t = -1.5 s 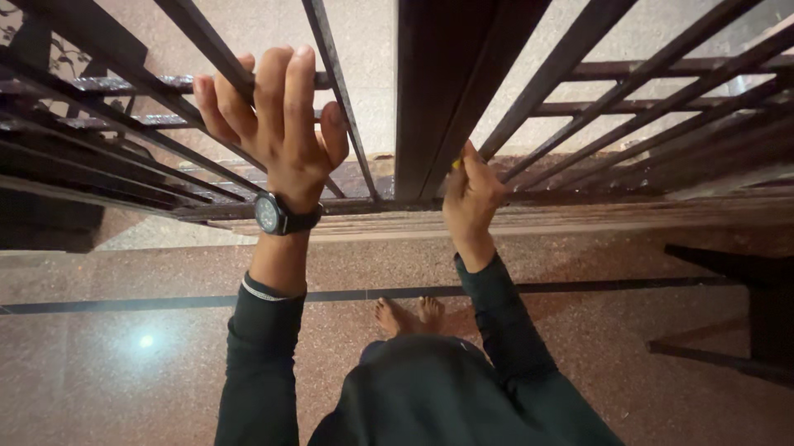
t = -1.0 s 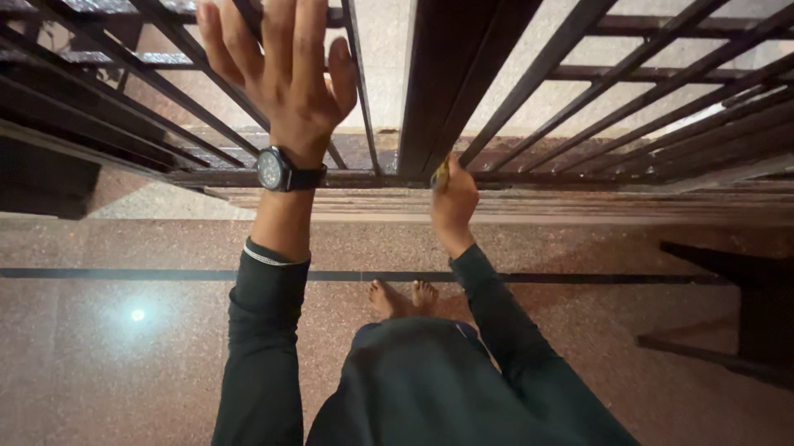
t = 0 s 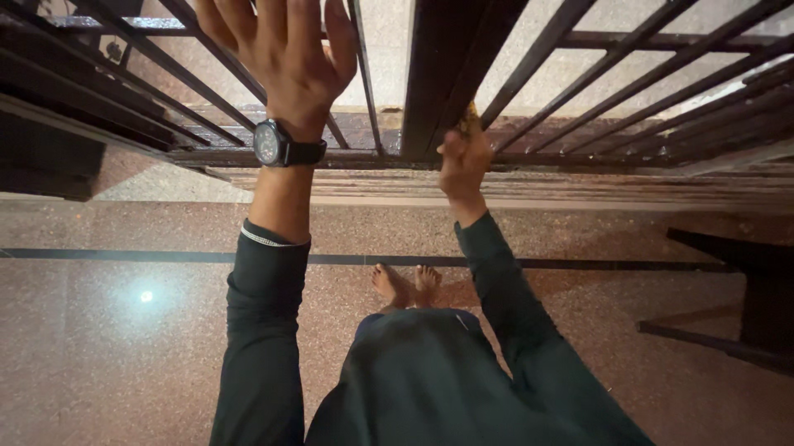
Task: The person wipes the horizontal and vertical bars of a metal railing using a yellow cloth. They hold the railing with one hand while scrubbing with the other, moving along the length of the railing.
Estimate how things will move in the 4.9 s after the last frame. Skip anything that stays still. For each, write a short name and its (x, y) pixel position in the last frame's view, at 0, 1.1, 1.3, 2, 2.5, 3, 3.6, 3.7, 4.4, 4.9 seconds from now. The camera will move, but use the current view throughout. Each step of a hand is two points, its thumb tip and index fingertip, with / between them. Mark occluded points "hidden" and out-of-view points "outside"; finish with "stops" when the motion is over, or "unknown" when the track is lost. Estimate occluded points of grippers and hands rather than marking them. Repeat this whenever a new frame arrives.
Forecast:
yellow patterned cloth: (469, 118) (456, 141) (463, 130) (513, 54) (419, 75) (455, 63) outside outside (427, 146) (424, 160)
left hand: outside outside outside outside outside outside outside outside (335, 17)/outside (383, 96)/(354, 56)
right hand: (450, 133)/(458, 104) (452, 160)/(458, 137) (453, 153)/(457, 130) (508, 88)/(509, 68) (432, 79)/(436, 74) (459, 77)/(470, 62) outside outside (432, 152)/(438, 145) (426, 160)/(428, 158)

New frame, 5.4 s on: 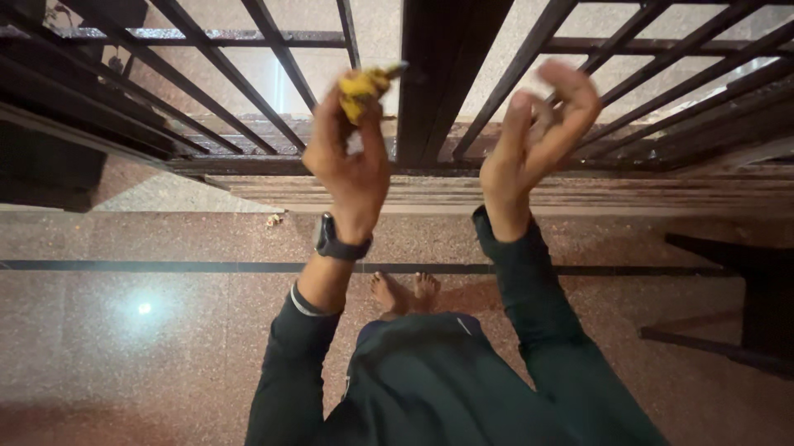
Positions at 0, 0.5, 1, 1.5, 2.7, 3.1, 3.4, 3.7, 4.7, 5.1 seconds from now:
yellow patterned cloth: (365, 89) (395, 5) (390, 23) hidden (398, 126) (409, 28) (405, 84) (401, 142) stops
left hand: (374, 102)/(353, 74) (388, 35)/outside (389, 51)/(385, 7) (383, 22)/outside (397, 141)/(391, 109) (401, 70)/(396, 1) (398, 122)/(397, 71) (405, 166)/(398, 132) (397, 167)/(397, 141) (401, 173)/(395, 142)
right hand: (515, 100)/(538, 79) (474, 93)/(520, 58) (469, 86)/(513, 50) (470, 93)/(528, 48) (480, 91)/(554, 56) (479, 94)/(532, 47) (486, 93)/(563, 58) (489, 97)/(564, 67) (483, 98)/(558, 62) (485, 101)/(556, 75)

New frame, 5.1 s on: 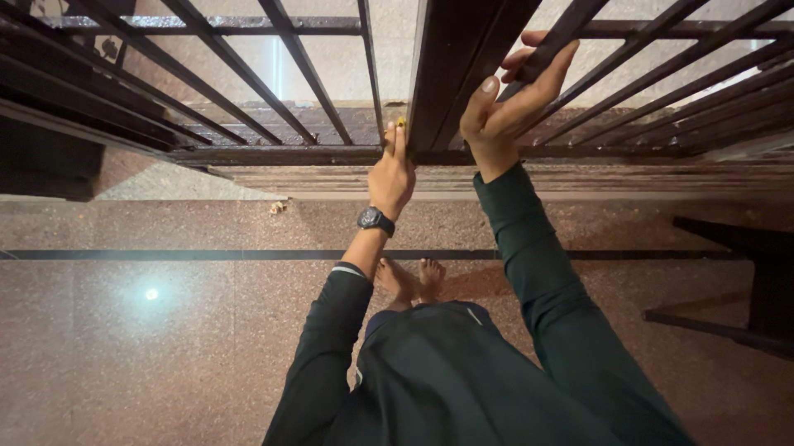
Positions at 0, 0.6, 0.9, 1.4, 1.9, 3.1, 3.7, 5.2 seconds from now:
yellow patterned cloth: (402, 124) (407, 149) (411, 105) (428, 59) outside (403, 73) (360, 53) (382, 23)
left hand: (403, 157)/(397, 124) (404, 149)/(402, 134) (406, 106)/(404, 82) (437, 81)/(457, 49) outside (418, 94)/(404, 56) (363, 59)/(317, 28) (367, 47)/(364, 19)
right hand: (495, 80)/(574, 51) (497, 71)/(575, 39) (498, 71)/(577, 38) (503, 66)/(582, 20) (493, 73)/(581, 23) (492, 66)/(578, 29) (489, 63)/(572, 18) (484, 72)/(560, 39)

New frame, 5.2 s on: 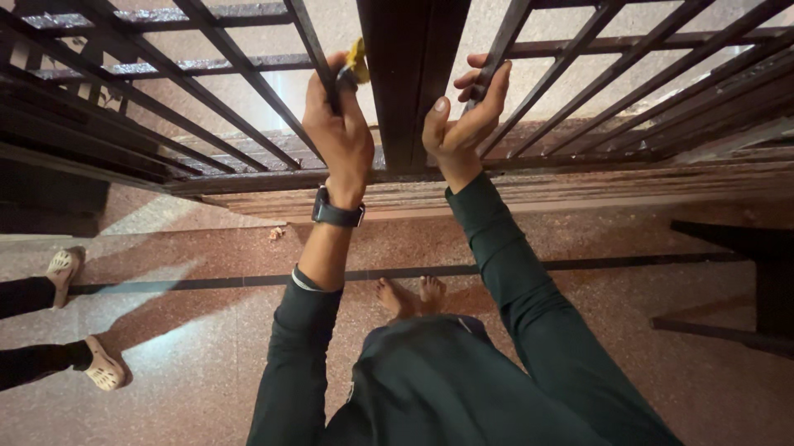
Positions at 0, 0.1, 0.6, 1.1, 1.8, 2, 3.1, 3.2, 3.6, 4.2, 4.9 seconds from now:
yellow patterned cloth: (355, 62) (353, 62) (366, 142) (356, 164) (343, 110) (355, 145) (320, 123) (327, 130) (335, 158) (270, 91) (325, 157)
left hand: (343, 83)/(339, 60) (343, 80)/(338, 59) (363, 148)/(361, 137) (363, 152)/(357, 151) (355, 136)/(344, 113) (362, 159)/(357, 141) (316, 120)/(323, 124) (322, 128)/(327, 133) (335, 160)/(329, 148) (281, 84)/(270, 74) (325, 159)/(317, 147)

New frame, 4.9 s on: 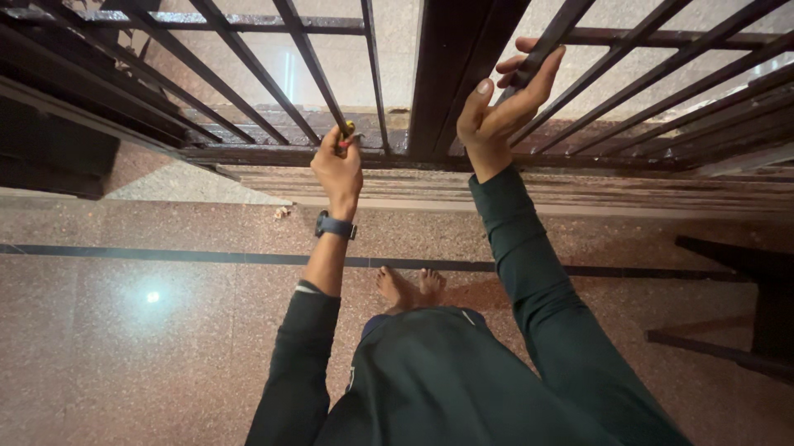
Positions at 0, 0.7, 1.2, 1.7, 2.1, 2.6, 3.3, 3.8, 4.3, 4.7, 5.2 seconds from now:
yellow patterned cloth: (349, 133) (331, 97) (320, 136) (252, 54) (261, 65) (302, 112) (148, 49) (241, 96) (362, 49) (391, 68) (478, 107)
left hand: (348, 135)/(342, 121) (339, 95)/(331, 85) (325, 142)/(314, 123) (260, 61)/(249, 43) (267, 63)/(270, 53) (309, 110)/(307, 117) (182, 71)/(142, 52) (252, 114)/(243, 99) (374, 85)/(364, 54) (410, 95)/(404, 73) (488, 122)/(480, 104)
right hand: (491, 82)/(558, 55) (492, 83)/(560, 52) (494, 82)/(562, 56) (496, 81)/(567, 52) (495, 81)/(565, 52) (491, 78)/(562, 46) (491, 79)/(561, 53) (491, 76)/(563, 49) (483, 70)/(552, 33) (482, 72)/(551, 34) (497, 132)/(507, 94)

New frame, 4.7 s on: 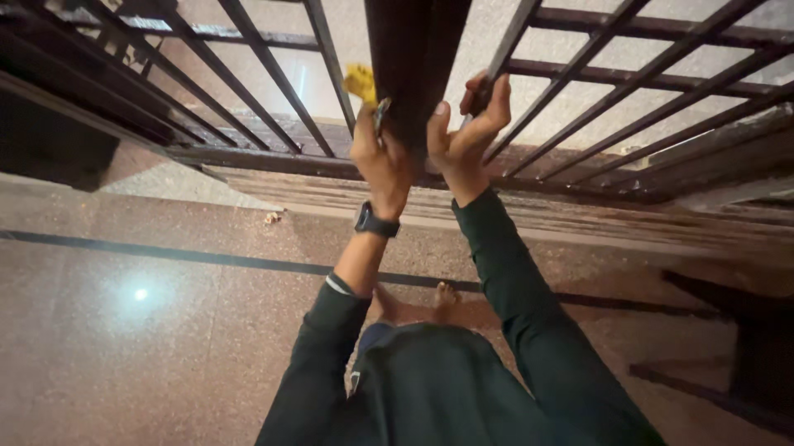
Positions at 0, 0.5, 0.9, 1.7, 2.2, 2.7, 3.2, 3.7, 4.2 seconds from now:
yellow patterned cloth: (363, 90) (437, 133) (537, 99) (514, 121) (502, 132) (508, 128) (517, 137) (491, 142) (616, 133)
left hand: (381, 116)/(376, 96) (446, 147)/(438, 131) (508, 104)/(523, 63) (541, 50)/(591, 37) (546, 51)/(590, 34) (557, 60)/(593, 41) (558, 63)/(606, 40) (548, 54)/(605, 36) (562, 66)/(600, 33)
right hand: (445, 101)/(505, 73) (453, 157)/(464, 123) (529, 122)/(532, 119) (529, 120)/(535, 95) (501, 127)/(515, 106) (500, 123)/(516, 110) (516, 102)/(525, 105) (488, 141)/(491, 135) (596, 140)/(618, 113)

